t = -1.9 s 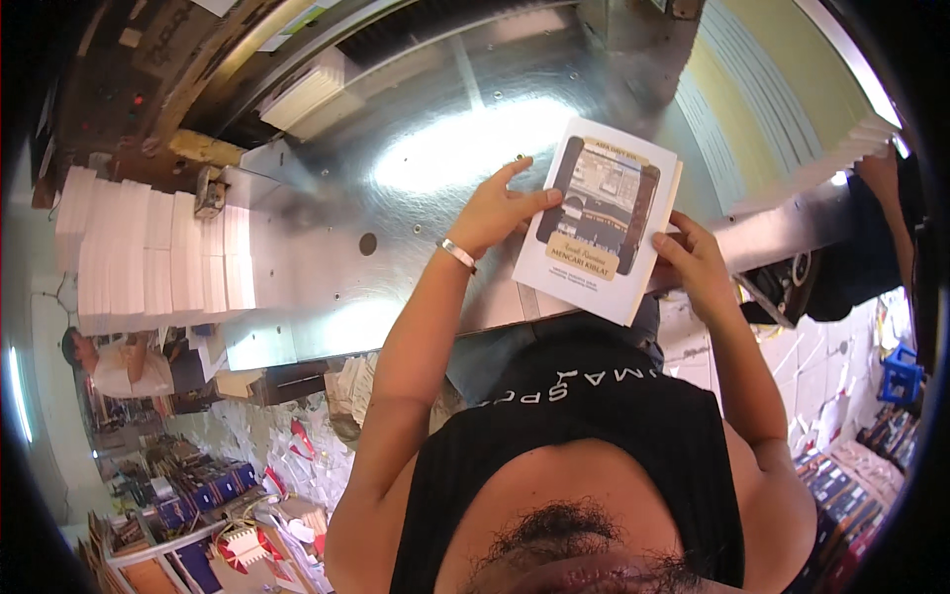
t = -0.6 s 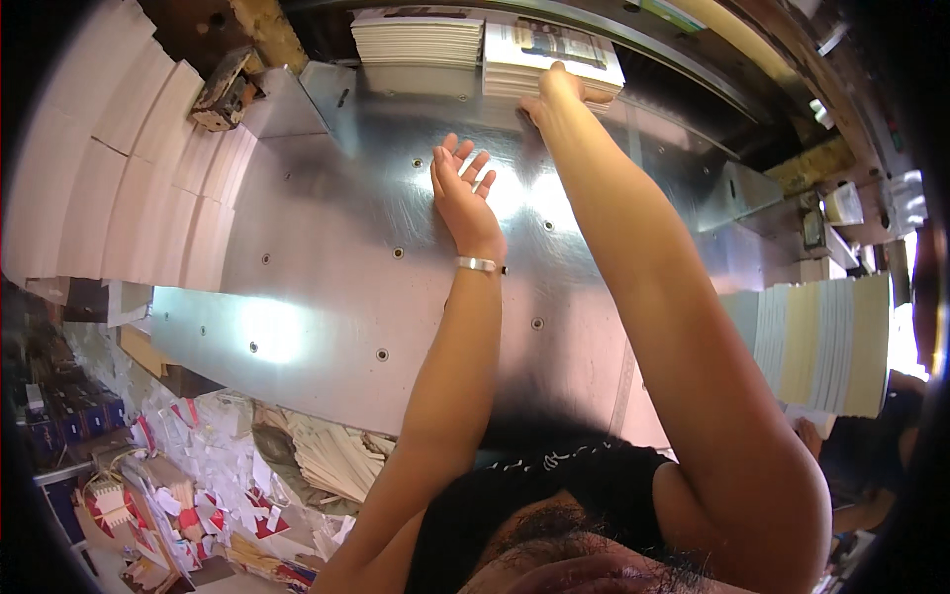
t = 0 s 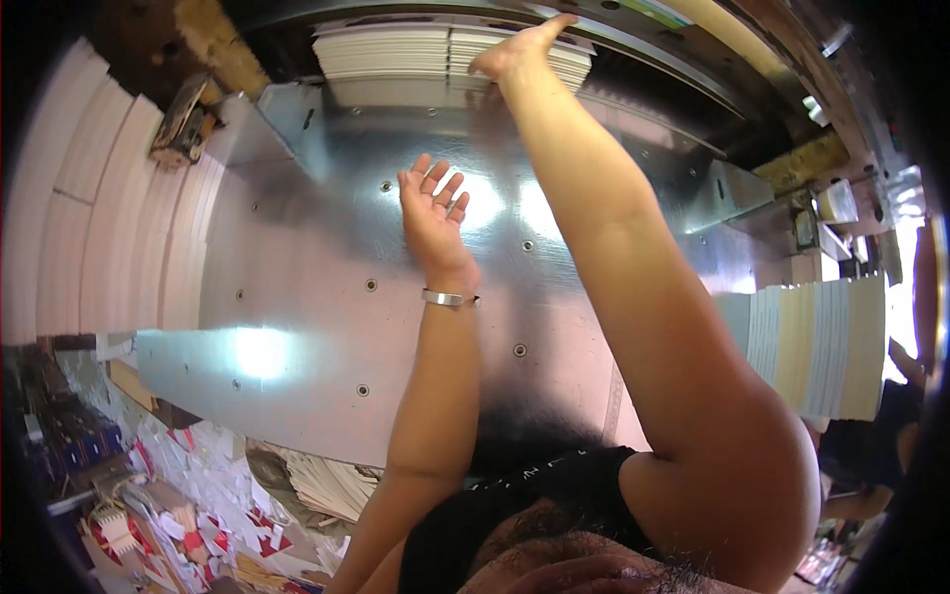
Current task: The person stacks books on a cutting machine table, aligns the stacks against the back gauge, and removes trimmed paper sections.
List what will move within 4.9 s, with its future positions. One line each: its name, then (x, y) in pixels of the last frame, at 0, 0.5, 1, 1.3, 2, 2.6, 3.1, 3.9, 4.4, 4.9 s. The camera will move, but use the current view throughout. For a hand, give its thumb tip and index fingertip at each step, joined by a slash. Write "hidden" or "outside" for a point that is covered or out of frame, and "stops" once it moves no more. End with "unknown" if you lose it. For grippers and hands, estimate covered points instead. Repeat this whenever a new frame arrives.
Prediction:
stack of white illustrated books: (864, 347) (864, 347) (864, 347) (864, 347) (864, 347) (864, 347) (880, 326) (883, 337) (809, 409) (666, 346)
left hand: (399, 171)/(429, 156) (406, 142)/(425, 134) (439, 146)/(428, 133) (437, 160)/(426, 147) (433, 165)/(424, 151) (711, 232)/(728, 178) (836, 334)/(913, 326) (867, 337)/(906, 362) (853, 406)/(869, 379) (654, 432)/(645, 309)
right hand: outside/(518, 48) (573, 336)/(590, 254) (818, 389)/(863, 423) (813, 371)/(867, 419) (848, 377)/(895, 407) (853, 373)/(898, 419) (834, 378)/(888, 408) (843, 379)/(884, 421) (858, 448)/(873, 415) (657, 411)/(690, 336)

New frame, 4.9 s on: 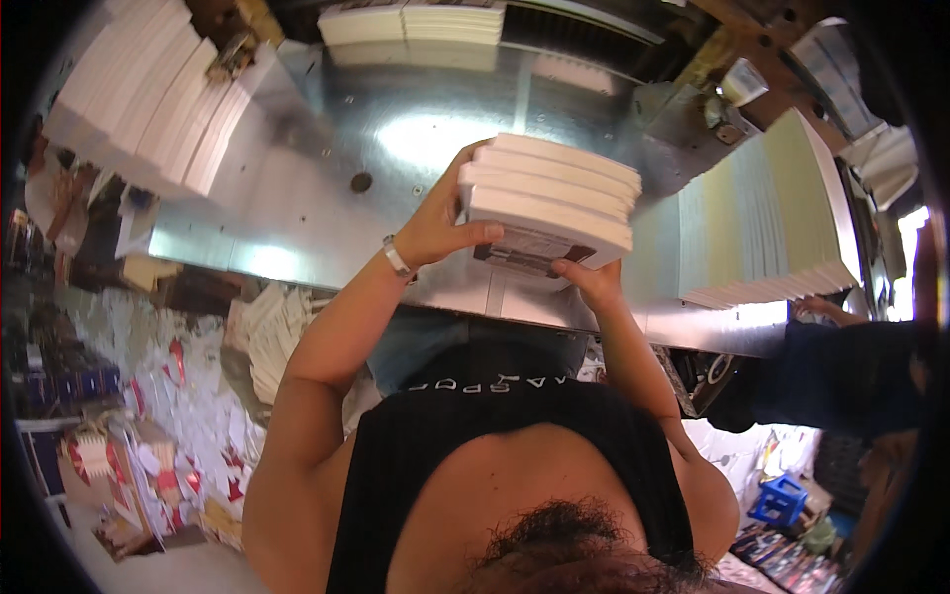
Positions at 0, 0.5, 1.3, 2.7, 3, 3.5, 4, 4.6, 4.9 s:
stack of white illustrated books: (549, 200) (543, 206) (551, 236) (583, 245) (578, 258) (582, 261) (572, 211) (557, 54) (553, 50)
left hand: (504, 230)/(494, 140) (485, 254)/(485, 135) (509, 284)/(514, 211) (555, 211)/(539, 169) (561, 223)/(548, 228) (559, 221)/(541, 220) (514, 109)/(521, 116) (440, 80)/(458, 84) (438, 83)/(459, 90)
right hand: (550, 265)/(583, 201) (585, 255)/(603, 162) (591, 274)/(592, 203) (619, 281)/(621, 254) (614, 288)/(603, 281) (610, 306)/(617, 284) (586, 258)/(638, 239) (552, 60)/(600, 86) (543, 38)/(587, 65)

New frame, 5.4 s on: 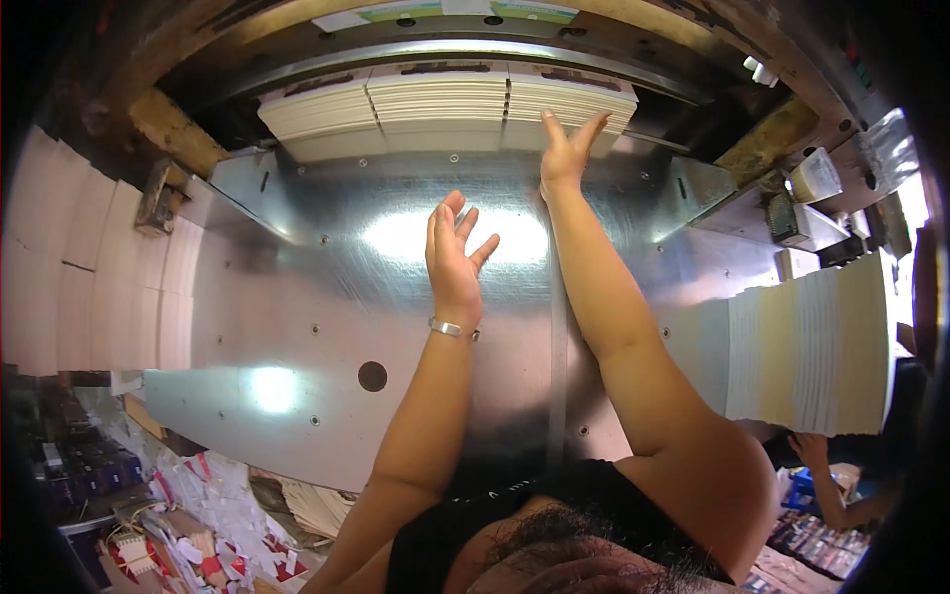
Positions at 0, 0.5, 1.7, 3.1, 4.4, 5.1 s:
left hand: (439, 205)/(457, 193) (448, 77)/(411, 93) (328, 78)/(302, 107) (460, 369)/(437, 303) (325, 438)/(312, 440) (327, 458)/(315, 453)
right hand: (539, 106)/(611, 108) (514, 108)/(578, 100) (524, 103)/(590, 102) (537, 214)/(560, 153) (603, 484)/(611, 435) (609, 479)/(614, 439)

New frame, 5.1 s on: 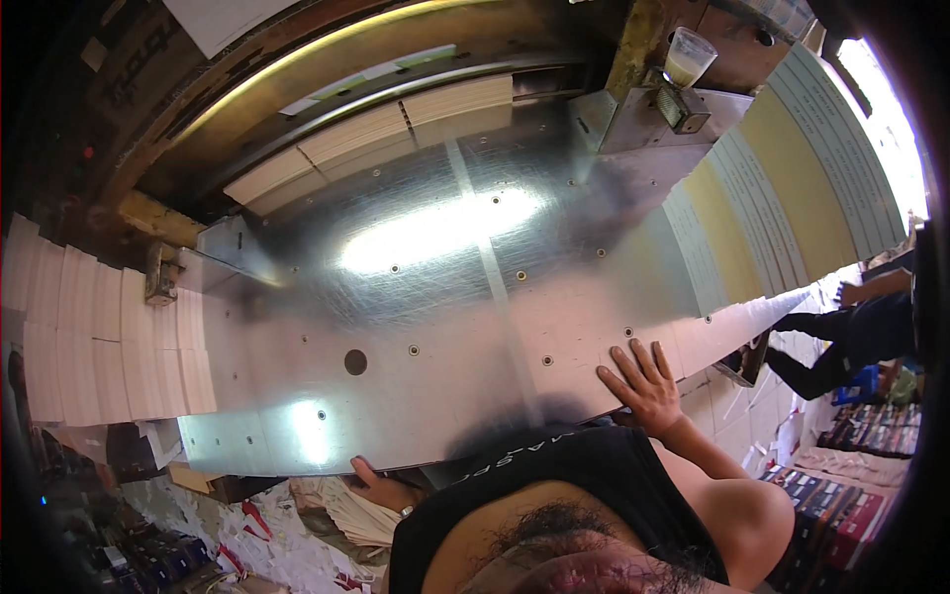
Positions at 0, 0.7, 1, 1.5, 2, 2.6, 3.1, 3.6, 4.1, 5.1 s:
bundle of trimmed paper strips: hidden (276, 213) (276, 213) (276, 213) (276, 213) (277, 209) (288, 232) (425, 326) (479, 274) (437, 431)
bundle of trimmed paper strips: hidden (368, 169) (368, 169) (368, 169) (368, 169) (359, 165) (509, 358) (438, 352) (480, 307) (445, 445)
bundle of trimmed paper strips: hidden (479, 133) (479, 133) (479, 133) (479, 133) (479, 133) (479, 133) (483, 152) (467, 136) (420, 392)
single thin paper strip: hidden (528, 229) (528, 229) (528, 229) (528, 229) (528, 229) (528, 229) (520, 191) (494, 167) hidden
left hand: (350, 457)/(343, 461) (350, 452)/(342, 458) (345, 501)/(273, 454) unknown
right hand: (616, 412)/(601, 368) (618, 402)/(602, 362) (614, 402)/(600, 353) (604, 398)/(592, 331) (426, 250)/(398, 193) (360, 194)/(363, 148) (523, 385)/(503, 346) (495, 203)/(465, 139) (444, 166)/(443, 113) (477, 432)/(394, 371)

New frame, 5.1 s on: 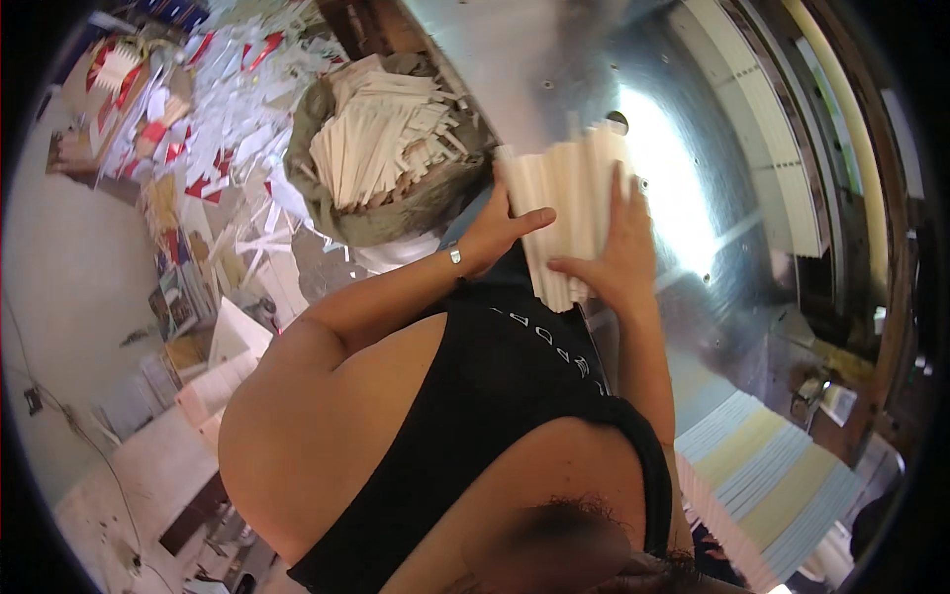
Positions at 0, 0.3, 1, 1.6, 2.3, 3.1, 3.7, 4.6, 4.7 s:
white book with illustrated cover: hidden hidden hidden (655, 592) (655, 592) (655, 592) (649, 579) (623, 145) (557, 76)
bundle of trimmed paper strips: (567, 215) (419, 200) hidden hidden hidden hidden hidden hidden hidden
bundle of trimmed paper strips: (540, 226) (404, 210) hidden hidden hidden hidden hidden hidden hidden
bundle of trimmed paper strips: (604, 193) (432, 190) hidden hidden hidden hidden hidden hidden hidden
left hand: (546, 207)/(512, 165) (391, 166)/(441, 139) (431, 138)/(391, 123) (525, 88)/(527, 39) (561, 102)/(560, 61) (552, 92)/(553, 55) (558, 100)/(559, 62) (578, 135)/(579, 113) (518, 73)/(501, 43)
right hand: (557, 257)/(624, 165) (434, 264)/(441, 135) (558, 267)/(626, 216) (541, 231)/(598, 179) (538, 226)/(580, 181) (656, 421)/(676, 426) (623, 567)/(624, 572) (601, 313)/(642, 262) (597, 316)/(646, 266)

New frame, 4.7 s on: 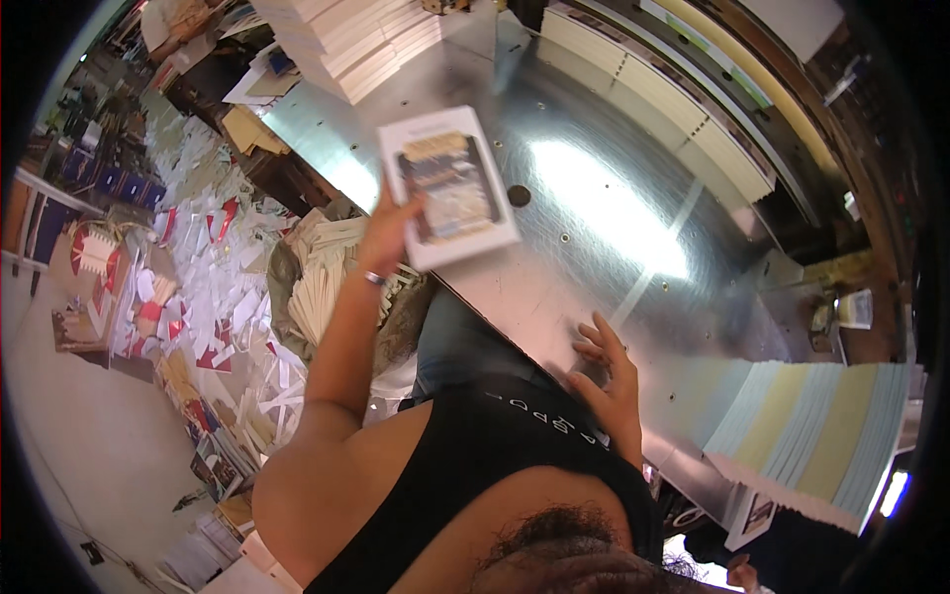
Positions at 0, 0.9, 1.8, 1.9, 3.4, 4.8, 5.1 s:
stack of white illustrated books: (738, 163) (738, 163) (730, 167) (738, 177) (721, 395) (721, 395) (678, 364)
white book with illustrated cover: (447, 186) (459, 153) (461, 117) (463, 116) (638, 336) (648, 301) (662, 319)
left hand: (422, 193)/(401, 169) (439, 143)/(424, 104) (459, 162)/(461, 117) (460, 160)/(461, 116) (607, 443)/(623, 448) (591, 272)/(593, 241) (610, 303)/(616, 284)
right hand: (571, 375)/(600, 311) (718, 253)/(727, 246) (762, 197)/(764, 213) (762, 201)/(762, 215) (643, 490)/(641, 438) (707, 539)/(714, 542) (656, 419)/(685, 394)

